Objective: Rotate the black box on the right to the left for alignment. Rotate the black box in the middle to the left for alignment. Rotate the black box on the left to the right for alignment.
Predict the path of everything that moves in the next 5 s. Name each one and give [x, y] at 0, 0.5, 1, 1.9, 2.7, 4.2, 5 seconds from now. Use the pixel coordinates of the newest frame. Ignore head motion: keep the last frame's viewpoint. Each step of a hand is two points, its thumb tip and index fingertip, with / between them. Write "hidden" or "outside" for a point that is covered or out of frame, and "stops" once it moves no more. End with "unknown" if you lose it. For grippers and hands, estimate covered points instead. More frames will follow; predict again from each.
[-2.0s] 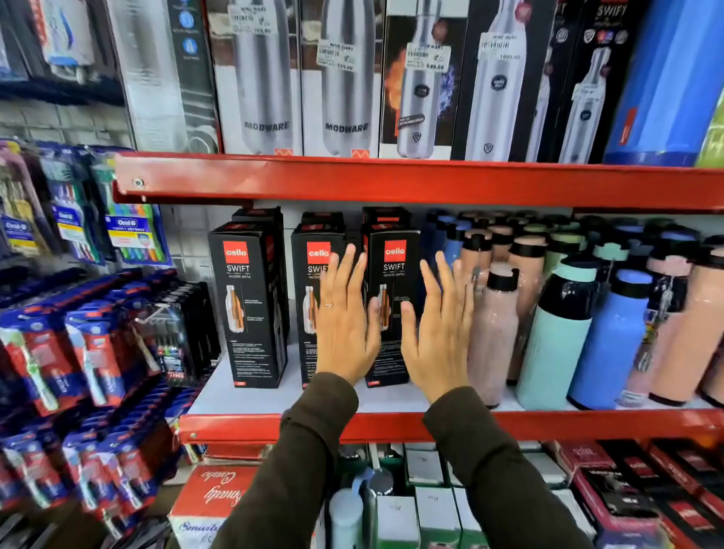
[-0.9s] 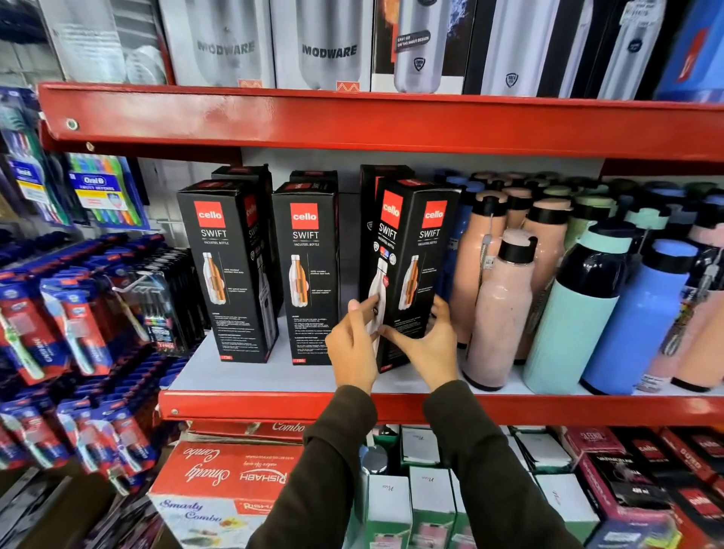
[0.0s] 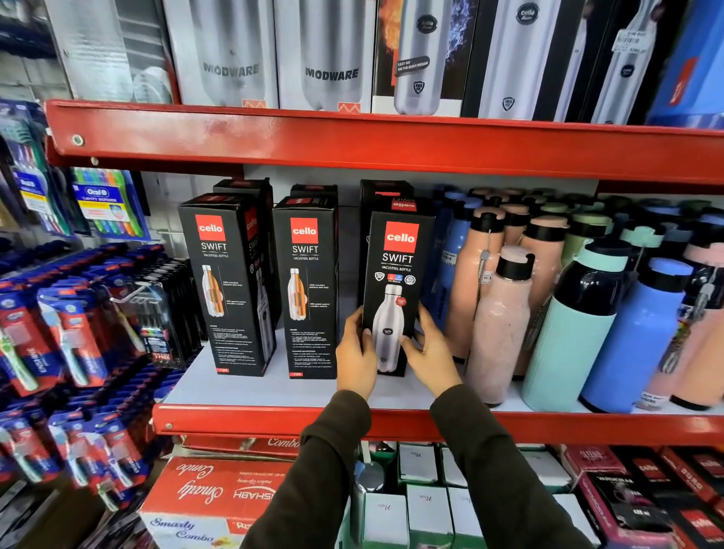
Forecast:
black Cello Swift bottle box: [228, 288] [228, 288] [228, 288] [228, 288] [228, 288] [232, 285] [242, 281]
left hand: [366, 331]/[364, 308] [365, 332]/[361, 311] [347, 335]/[346, 312] [255, 328]/[284, 322] [276, 334]/[277, 311] [209, 338]/[206, 316] [196, 338]/[195, 320]
right hand: [404, 341]/[415, 299] [403, 341]/[409, 305] [392, 329]/[399, 320] [288, 366]/[325, 325] [316, 350]/[334, 302] [250, 362]/[256, 329] [204, 363]/[252, 325]

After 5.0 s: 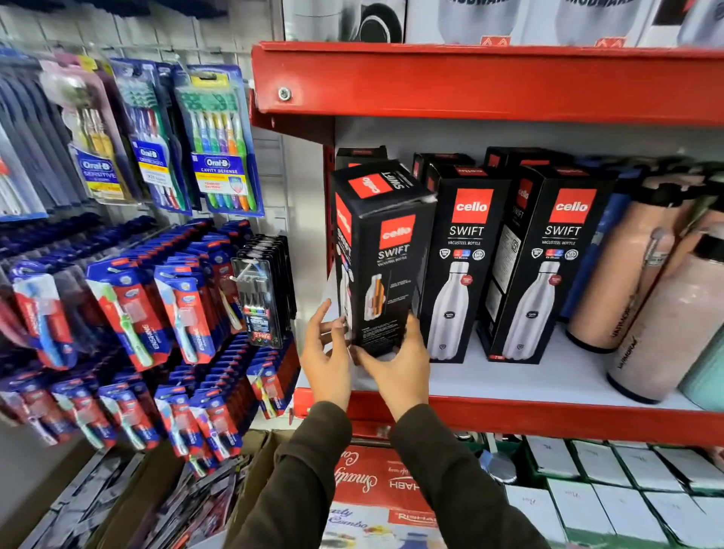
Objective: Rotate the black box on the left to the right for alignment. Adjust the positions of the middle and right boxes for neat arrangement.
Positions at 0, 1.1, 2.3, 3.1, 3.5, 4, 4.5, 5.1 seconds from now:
black Cello Swift bottle box: [458, 266] [458, 266] [458, 266] [458, 266] [458, 266] [462, 263] [459, 274] [473, 290]
black Cello Swift bottle box: [381, 260] [371, 259] [368, 264] [366, 283] stops
left hand: [337, 321]/[333, 302] [337, 325]/[338, 308] [337, 319]/[339, 307] [333, 357]/[332, 341] [341, 370]/[326, 343] [438, 314]/[415, 290] [433, 319]/[418, 308] [437, 344]/[425, 330]
right hand: [350, 349]/[392, 309] [385, 339]/[393, 310] [389, 331]/[391, 315] [394, 366]/[397, 349] [425, 359]/[430, 335] [476, 317]/[483, 300] [479, 328]/[479, 314] [495, 356]/[492, 334]

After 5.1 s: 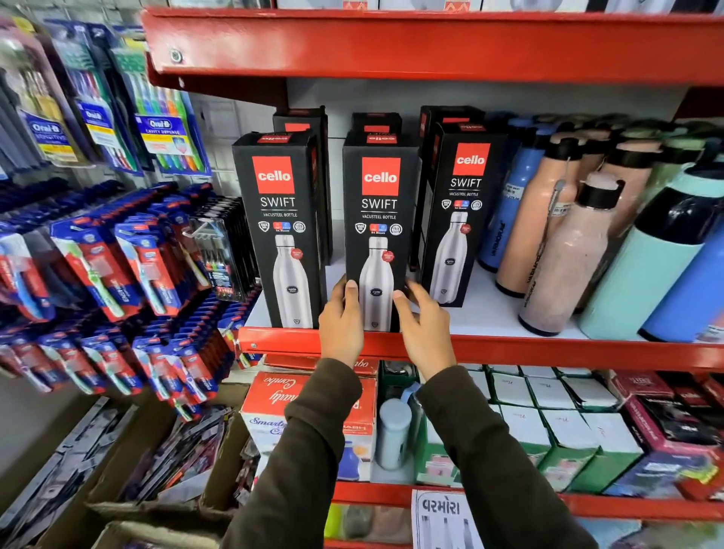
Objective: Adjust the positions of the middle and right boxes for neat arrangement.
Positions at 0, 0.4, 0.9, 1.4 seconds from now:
left hand: [350, 283]/[347, 274] [352, 291]/[336, 270] [446, 250]/[428, 229] [433, 258]/[427, 253]
right hand: [398, 292]/[403, 276] [420, 289]/[424, 270] [472, 265]/[483, 247] [476, 272]/[474, 260]

